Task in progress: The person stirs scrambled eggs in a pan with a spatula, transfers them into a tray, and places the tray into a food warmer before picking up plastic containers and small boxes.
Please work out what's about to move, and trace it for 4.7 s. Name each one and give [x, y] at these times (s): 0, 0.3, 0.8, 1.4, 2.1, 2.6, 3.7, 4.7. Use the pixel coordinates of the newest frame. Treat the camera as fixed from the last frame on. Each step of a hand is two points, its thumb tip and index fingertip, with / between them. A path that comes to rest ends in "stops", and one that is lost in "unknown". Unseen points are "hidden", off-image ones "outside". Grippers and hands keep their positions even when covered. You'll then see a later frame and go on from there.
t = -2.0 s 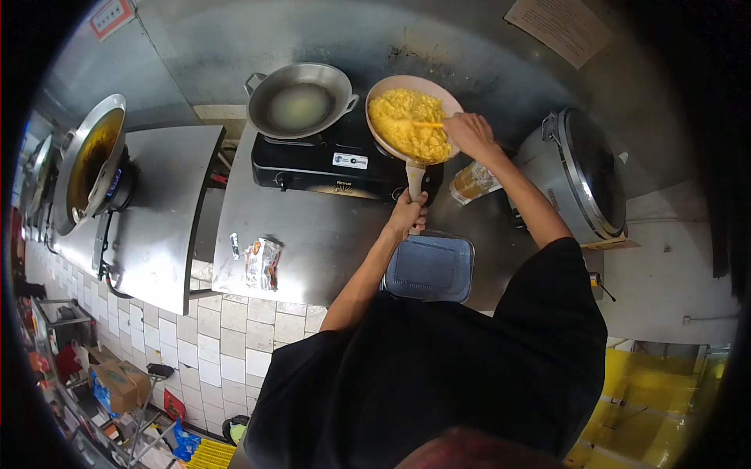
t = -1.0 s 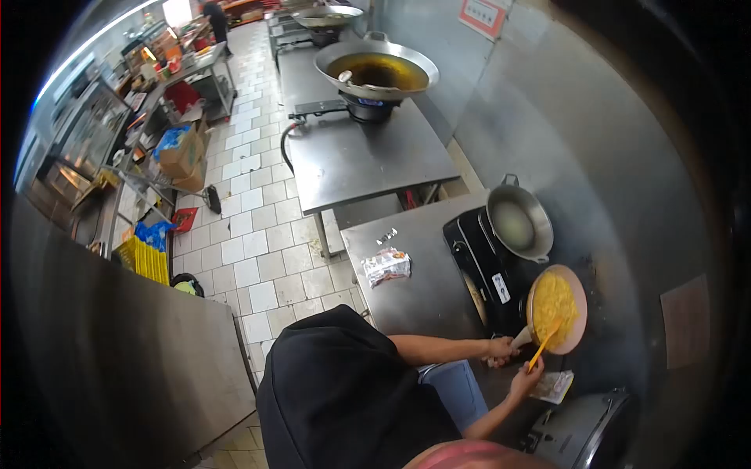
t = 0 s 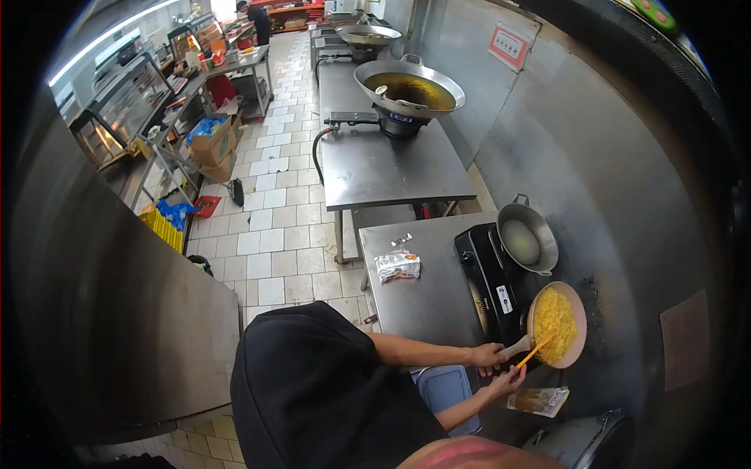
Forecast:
orange spatula: [536, 349] [532, 354] [547, 350] [561, 345] [567, 333] [562, 320] [574, 338] [583, 336]
right hand: [517, 369]/[524, 365] [518, 373]/[524, 365] [533, 373]/[533, 370] [575, 367]/[573, 367] [580, 345]/[581, 346] [565, 336]/[564, 337] [593, 343]/[593, 344] [592, 344]/[592, 344]

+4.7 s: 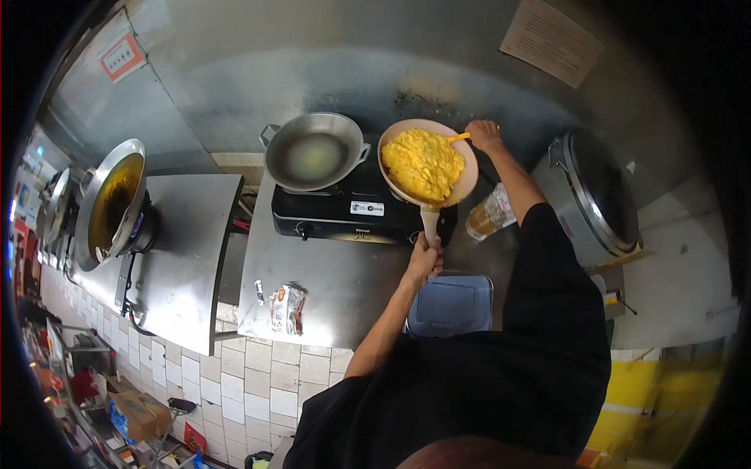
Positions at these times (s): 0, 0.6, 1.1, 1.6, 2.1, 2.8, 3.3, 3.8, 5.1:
orange spatula: [456, 138] [450, 168] [437, 184] [446, 182] [425, 171] [447, 129] [410, 130] [449, 166] [475, 153]
right hand: [473, 134]/[472, 133] [470, 163]/[461, 159] [474, 180]/[463, 175] [474, 178]/[475, 173] [441, 182]/[441, 176] [473, 126]/[470, 123] [426, 117]/[414, 122] [471, 159]/[458, 158] [489, 155]/[490, 155]

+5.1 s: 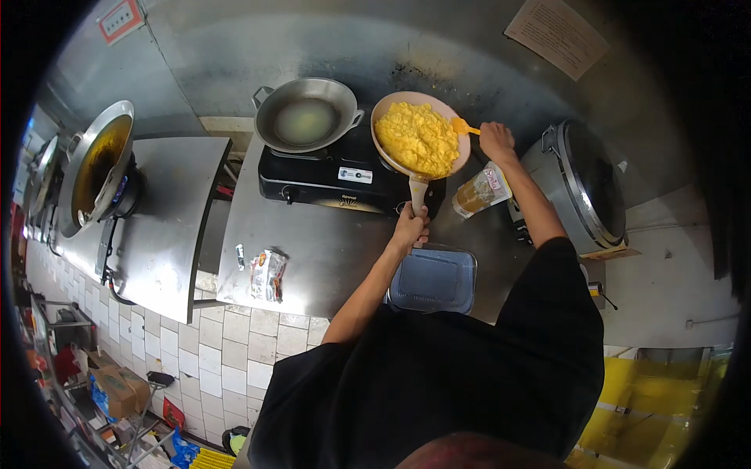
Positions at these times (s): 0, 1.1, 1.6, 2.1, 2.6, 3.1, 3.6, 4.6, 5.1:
orange spatula: [469, 129] [442, 144] [439, 133] [449, 138] [446, 130] [443, 133] [421, 96] [435, 144] [419, 132]
right hand: [484, 132]/[484, 132] [473, 142]/[470, 138] [461, 137]/[460, 134] [475, 142]/[473, 144] [465, 134]/[463, 132] [468, 133]/[468, 132] [435, 88]/[427, 88] [466, 145]/[464, 142] [441, 145]/[440, 140]

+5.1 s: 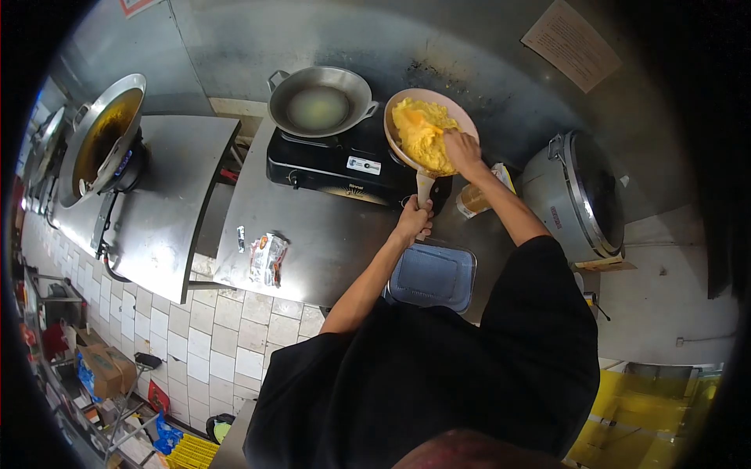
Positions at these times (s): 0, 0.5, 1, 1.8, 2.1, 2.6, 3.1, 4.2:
orange spatula: [432, 128] [462, 142] [456, 121] [458, 136] [452, 154] [473, 120] [445, 110] [446, 143]
right hand: [452, 143]/[452, 138] [491, 143]/[489, 139] [477, 123]/[477, 119] [475, 140]/[471, 138] [474, 155]/[474, 153] [492, 118]/[493, 117] [455, 110]/[452, 108] [454, 151]/[453, 149]

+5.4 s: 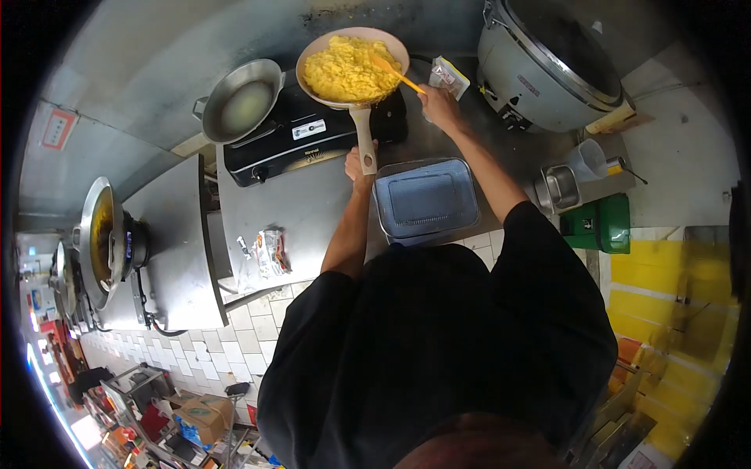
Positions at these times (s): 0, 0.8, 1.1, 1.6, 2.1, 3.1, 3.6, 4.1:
beige frying pan: [352, 68] [358, 67] [354, 69] [347, 77] [368, 75] [499, 190] [512, 193] [508, 192]
orange spatula: [398, 74] [399, 85] [396, 79] [460, 160] [466, 155] [474, 158] [483, 154] [478, 135]
scrambled eggs: [349, 70] [357, 70] [353, 73] [346, 77] [369, 77] [498, 191] [510, 193] [506, 183]
glass tray with blue lid: [426, 199] [426, 199] [426, 199] [419, 202] [427, 197] [465, 189] [427, 175] [438, 175]
left hand: [378, 141]/[365, 154] [371, 122]/[373, 132] [376, 121]/[372, 133] [371, 123]/[367, 136] [379, 130]/[376, 141] [490, 289]/[491, 303] [492, 280]/[495, 290] [482, 266]/[486, 268]
right hand: [420, 94]/[421, 92] [413, 105]/[414, 103] [413, 100]/[415, 99] [458, 190]/[472, 186] [474, 183]/[480, 177] [479, 183]/[483, 178] [482, 179]/[484, 177] [482, 159]/[479, 155]

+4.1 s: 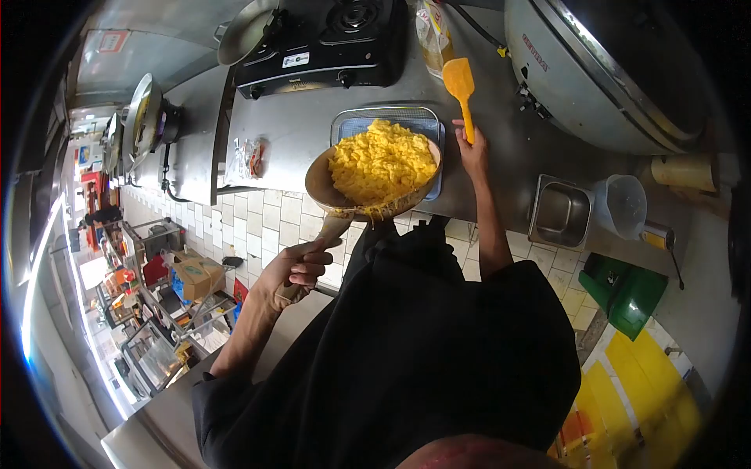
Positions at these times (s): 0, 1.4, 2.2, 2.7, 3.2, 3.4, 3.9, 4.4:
beige frying pan: [373, 175] [325, 156] [333, 156] [327, 161] [324, 164] [325, 162] [332, 155] [338, 148]
orange spatula: [464, 101] [416, 79] [412, 138] [422, 142] [427, 134] [429, 133] [435, 134] [435, 139]
scrambled eggs: [381, 163] [328, 140] [353, 140] [350, 145] [350, 145] [351, 143] [357, 135] [363, 130]
left hand: [317, 242]/[321, 247] [253, 199]/[265, 214] [243, 180]/[255, 205] [247, 194]/[257, 216] [238, 198]/[248, 219] [232, 196]/[241, 216] [217, 179]/[225, 205] [212, 166]/[216, 189]
right hand: [457, 131]/[457, 124] [429, 113]/[438, 112] [453, 122]/[450, 121] [442, 126]/[438, 123] [455, 121]/[453, 118] [459, 120]/[457, 117] [466, 122]/[465, 120] [467, 131]/[466, 129]

